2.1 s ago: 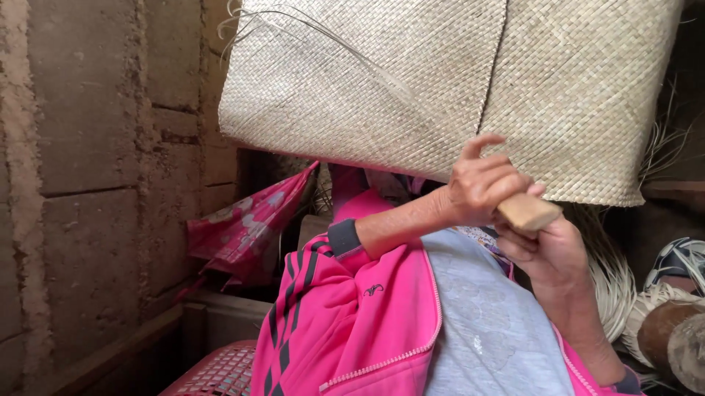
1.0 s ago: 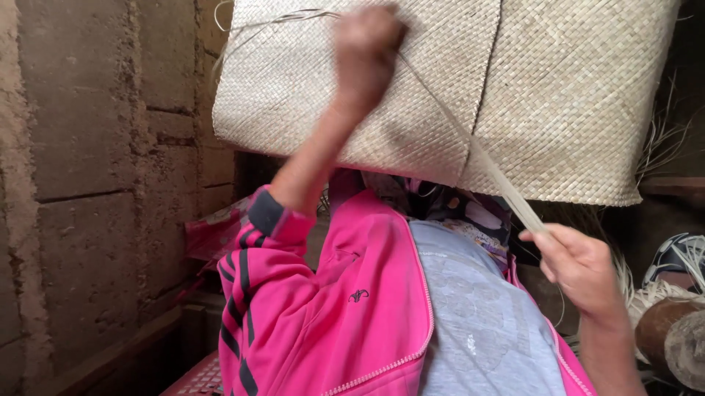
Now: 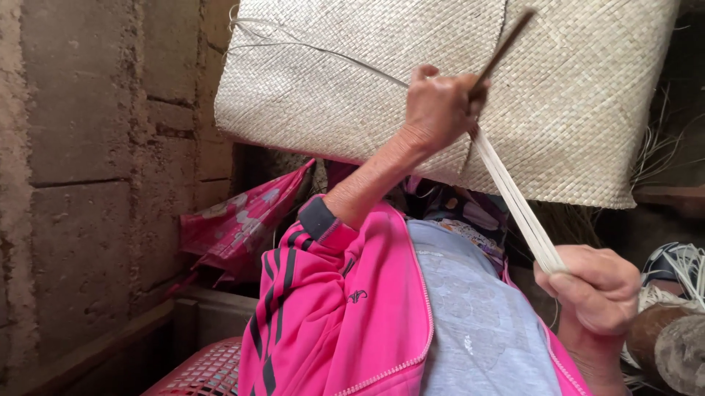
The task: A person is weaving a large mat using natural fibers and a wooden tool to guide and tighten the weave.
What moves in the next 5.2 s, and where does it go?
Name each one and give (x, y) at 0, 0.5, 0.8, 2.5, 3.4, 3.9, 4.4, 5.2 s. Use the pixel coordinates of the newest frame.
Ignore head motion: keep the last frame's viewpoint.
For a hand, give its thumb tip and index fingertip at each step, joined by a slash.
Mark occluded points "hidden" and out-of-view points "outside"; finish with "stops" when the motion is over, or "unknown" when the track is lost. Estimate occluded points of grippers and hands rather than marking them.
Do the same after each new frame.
flat wooden stick: (488, 69) (392, 29) (432, 68) hidden (406, 31) (445, 83) (517, 128) (479, 192)
bunch of pale fiber strips: (490, 163) (469, 157) (481, 160) (459, 138) (462, 146) (451, 149) (485, 178) (416, 122)
left hand: (484, 85)/(473, 102) (399, 23)/(387, 51) (439, 74)/(426, 95) unknown
right hand: (552, 276)/(541, 270) (658, 382)/(669, 372) (639, 295)/(661, 278) (538, 239)/(527, 247) (500, 227)/(493, 239) (494, 223)/(490, 230) (494, 212)/(489, 228) (522, 209)/(513, 218)

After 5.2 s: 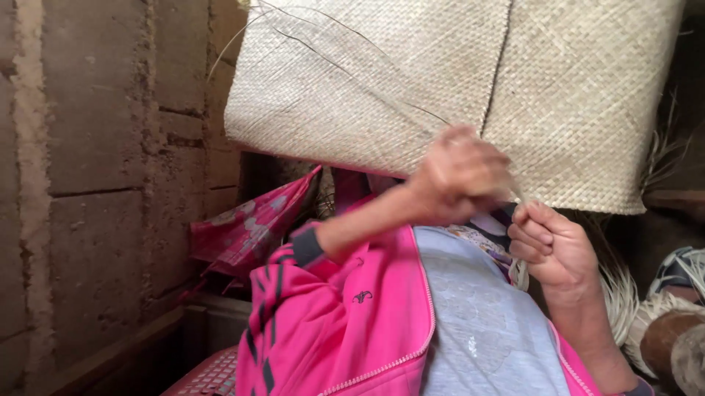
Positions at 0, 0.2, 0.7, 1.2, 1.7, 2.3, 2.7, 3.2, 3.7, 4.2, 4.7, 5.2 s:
flat wooden stick: (490, 191) (498, 218) (380, 24) (521, 187) (502, 102) (437, 71) (498, 144) (489, 102) (485, 152) (480, 216) (372, 34) (500, 161)
bunch of pale fiber strips: (424, 123) (428, 138) (456, 144) (441, 121) (482, 166) (461, 157) (403, 131) (468, 161) (449, 138) (419, 134) (447, 147) (413, 120)
left hand: (496, 177)/(508, 168) (515, 210)/(524, 189) (386, 10)/(385, 37) (526, 203)/(503, 194) (496, 112)/(476, 125) (436, 78)/(416, 103) (486, 157)/(472, 164) (476, 112)/(462, 122) unknown
right hand: (534, 208)/(525, 218) (528, 201)/(523, 199) (523, 250)/(511, 253) (504, 221)/(502, 225) (517, 238)/(509, 240) (564, 250)/(586, 213) (462, 182)/(462, 193) (485, 189)/(481, 200) (523, 234)/(514, 246) (501, 185)/(498, 194) (499, 235)/(494, 248) (480, 214)/(478, 223)

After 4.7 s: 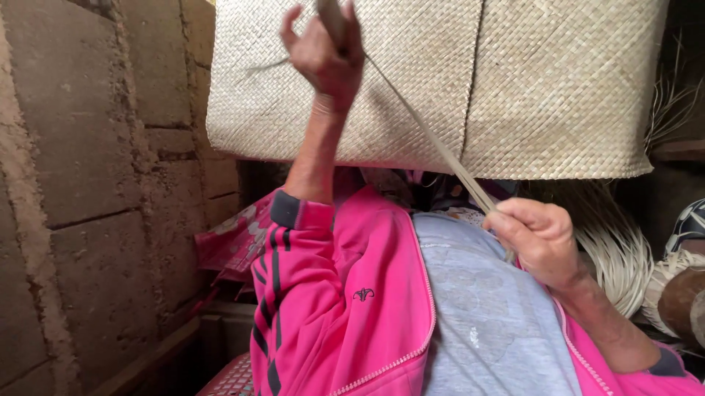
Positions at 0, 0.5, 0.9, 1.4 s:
flat wooden stick: (334, 22) (485, 140) (487, 100) (353, 16)
bunch of pale fiber strips: (427, 132) (393, 106) (466, 157) (425, 119)
left hand: (348, 9)/(347, 39) (490, 157)/(474, 153) (477, 110)/(461, 115) outside/(345, 20)
right hand: (492, 217)/(488, 230) (473, 195)/(472, 204) (482, 189)/(478, 205) (525, 229)/(515, 239)

